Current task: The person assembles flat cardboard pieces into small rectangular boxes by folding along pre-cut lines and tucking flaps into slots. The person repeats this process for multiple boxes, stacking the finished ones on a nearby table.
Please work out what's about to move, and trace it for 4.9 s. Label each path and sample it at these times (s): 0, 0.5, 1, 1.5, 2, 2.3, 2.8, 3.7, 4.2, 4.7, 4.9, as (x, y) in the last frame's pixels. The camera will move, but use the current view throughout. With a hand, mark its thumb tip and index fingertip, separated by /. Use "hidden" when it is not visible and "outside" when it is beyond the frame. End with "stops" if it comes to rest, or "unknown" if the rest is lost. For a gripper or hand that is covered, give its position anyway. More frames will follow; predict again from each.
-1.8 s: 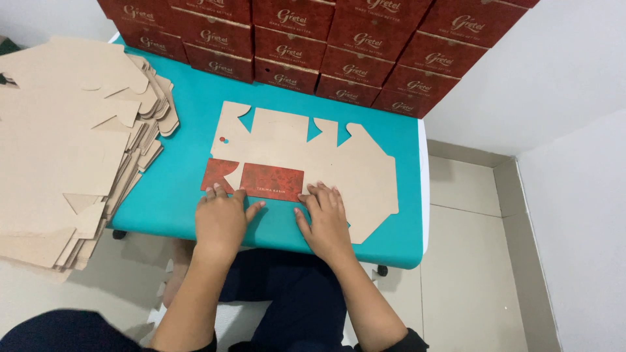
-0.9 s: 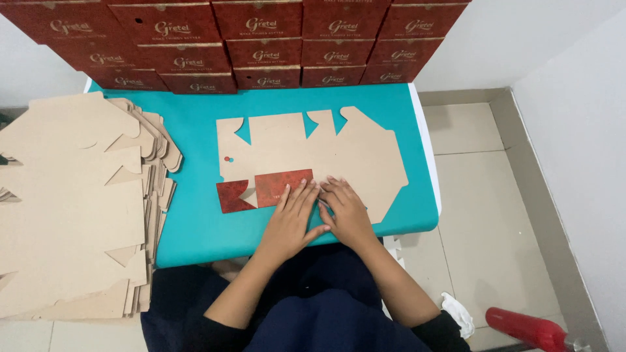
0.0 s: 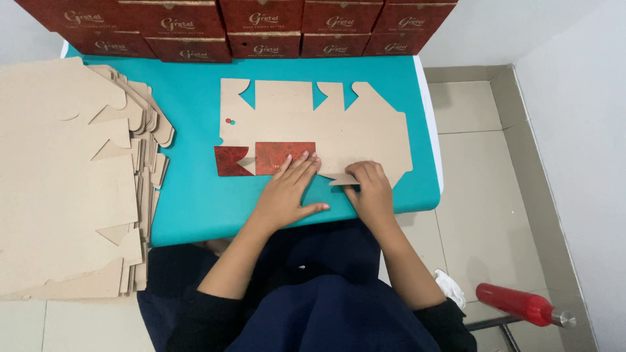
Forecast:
red and tan cardboard box: (315, 132) (314, 131) (314, 132) (313, 131) (313, 129) (314, 129) (312, 129) (362, 153) (364, 149) stops
left hand: (329, 210)/(320, 163) (332, 205)/(323, 174) (330, 201)/(321, 175) (336, 205)/(323, 172) (336, 204)/(324, 172) (336, 205)/(324, 173) (336, 211)/(324, 174) (327, 206)/(328, 181) (330, 231)/(335, 222) (336, 230)/(337, 222) (335, 234)/(337, 226)
right hand: (345, 183)/(346, 171) (340, 172)/(343, 167) (333, 186)/(327, 173) (366, 203)/(364, 172) (369, 163)/(371, 162) (352, 179)/(351, 172) (403, 168)/(400, 158) (331, 222)/(343, 236) (344, 216)/(344, 211) (344, 228)/(346, 218) (341, 232)/(346, 223)

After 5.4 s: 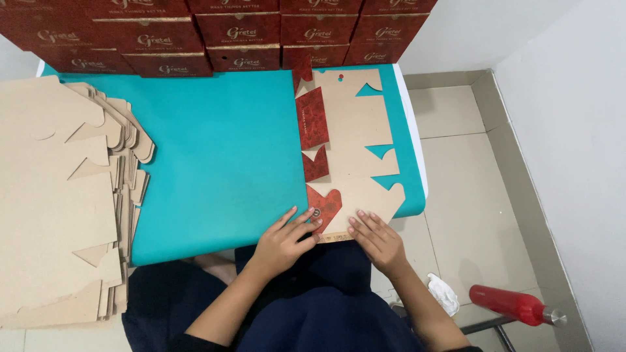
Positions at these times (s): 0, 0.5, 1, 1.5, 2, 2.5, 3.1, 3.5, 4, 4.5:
red and tan cardboard box: (349, 156) (347, 161) (320, 159) (314, 155) (316, 155) (316, 152) (315, 153) (317, 152) (317, 149) (317, 147)
left hand: (320, 241)/(317, 240) (314, 243)/(311, 242) (214, 176)/(202, 160) (237, 186)/(227, 170) (246, 189)/(240, 172) (261, 191)/(247, 173) (261, 190)/(247, 173) (273, 193)/(248, 175) (303, 197)/(286, 177) (310, 201)/(291, 175)
right hand: (352, 236)/(346, 229) (369, 233)/(364, 224) (281, 207)/(274, 200) (250, 167)/(244, 150) (269, 189)/(263, 181) (274, 200)/(266, 186) (299, 205)/(295, 180) (311, 168)/(325, 147) (306, 189)/(297, 170) (316, 181)/(310, 169)

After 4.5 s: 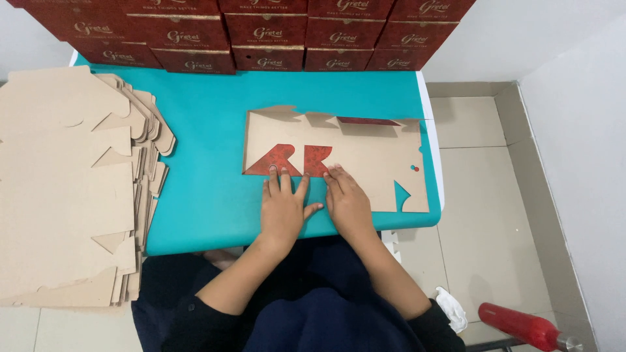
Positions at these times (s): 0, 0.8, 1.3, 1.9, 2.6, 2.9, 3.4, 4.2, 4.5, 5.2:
right hand: (330, 185)/(325, 173) (342, 187)/(337, 179) (364, 182)/(369, 166) (341, 188)/(336, 179) (373, 186)/(372, 175) (344, 195)/(341, 176) (411, 223)/(433, 188) (406, 165)/(425, 150) (411, 165)/(425, 152) (426, 174)/(429, 174)

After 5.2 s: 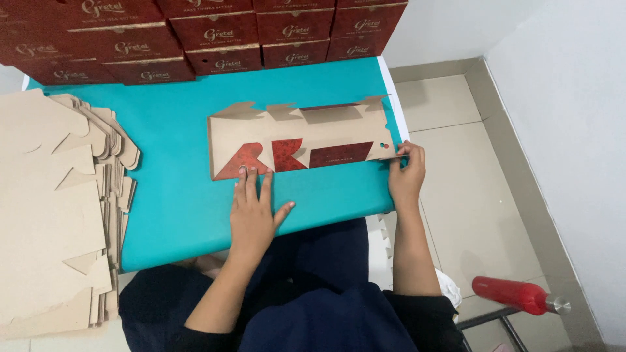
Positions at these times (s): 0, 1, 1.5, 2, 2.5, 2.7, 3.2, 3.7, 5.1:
red and tan cardboard box: (300, 137) (245, 110) (250, 107) (248, 107) (242, 106) (241, 106) (249, 104) (253, 103) (259, 96)
left hand: (295, 202)/(270, 171) (290, 135)/(286, 109) (287, 124)/(291, 111) (289, 127)/(291, 119) (291, 129)/(288, 113) (257, 119)/(245, 107) (238, 135)/(231, 126) (248, 128)/(244, 122) (287, 123)/(283, 122)
right hand: (397, 157)/(400, 156) (310, 121)/(304, 115) (314, 115)/(317, 105) (306, 117)/(298, 111) (305, 122)/(303, 106) (309, 117)/(307, 109) (314, 116)/(313, 110) (314, 118)/(315, 114) (315, 121)/(314, 121)

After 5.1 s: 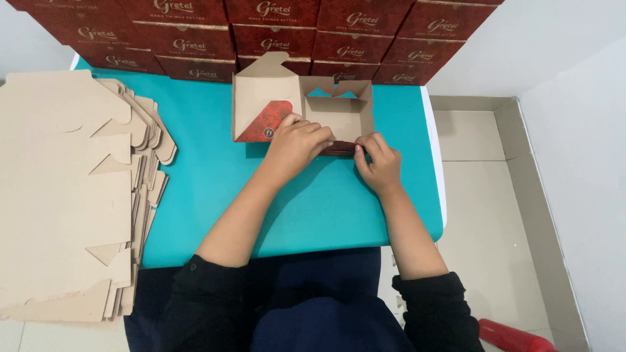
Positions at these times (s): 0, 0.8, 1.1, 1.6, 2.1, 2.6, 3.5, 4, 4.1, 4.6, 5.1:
red and tan cardboard box: (305, 111) (309, 113) (317, 129) (327, 143) (337, 162) (367, 132) (362, 110) stops
left hand: (329, 143)/(325, 142) (334, 149)/(335, 146) (325, 169)/(321, 168) (307, 163)/(305, 170) (312, 136)/(305, 145) (312, 118)/(310, 101) (324, 140)/(325, 131) (325, 141)/(327, 132) (325, 141)/(327, 133) (321, 137)/(315, 133) (319, 136)/(314, 132)
right hand: (356, 144)/(355, 144) (352, 146)/(351, 147) (416, 130)/(413, 118) (379, 137)/(375, 121) (375, 193)/(353, 171) (360, 170)/(359, 164) (360, 135)/(362, 131) (352, 143)/(337, 131) (354, 144)/(336, 130) (359, 142)/(350, 135) (356, 143)/(348, 135)

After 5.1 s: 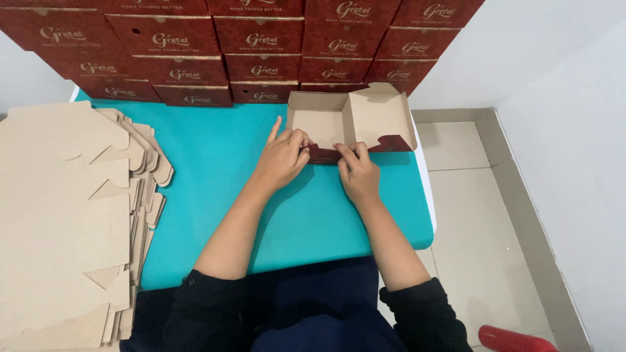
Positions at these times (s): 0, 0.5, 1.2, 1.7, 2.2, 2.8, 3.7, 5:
red and tan cardboard box: (348, 123) (350, 125) (347, 130) (317, 156) (311, 137) (318, 144) (313, 132) (316, 136)
left hand: (309, 151)/(304, 147) (312, 154)/(311, 148) (323, 155)/(316, 141) (284, 127)/(291, 123) (279, 118)/(281, 105) (313, 149)/(283, 101) (285, 122)/(278, 96) (293, 128)/(279, 99)
right hand: (345, 156)/(336, 149) (344, 156)/(335, 149) (345, 157)/(348, 164) (340, 171)/(347, 178) (371, 113)/(363, 99) (358, 122)/(355, 100) (352, 130)/(366, 105) (354, 131)/(363, 108)

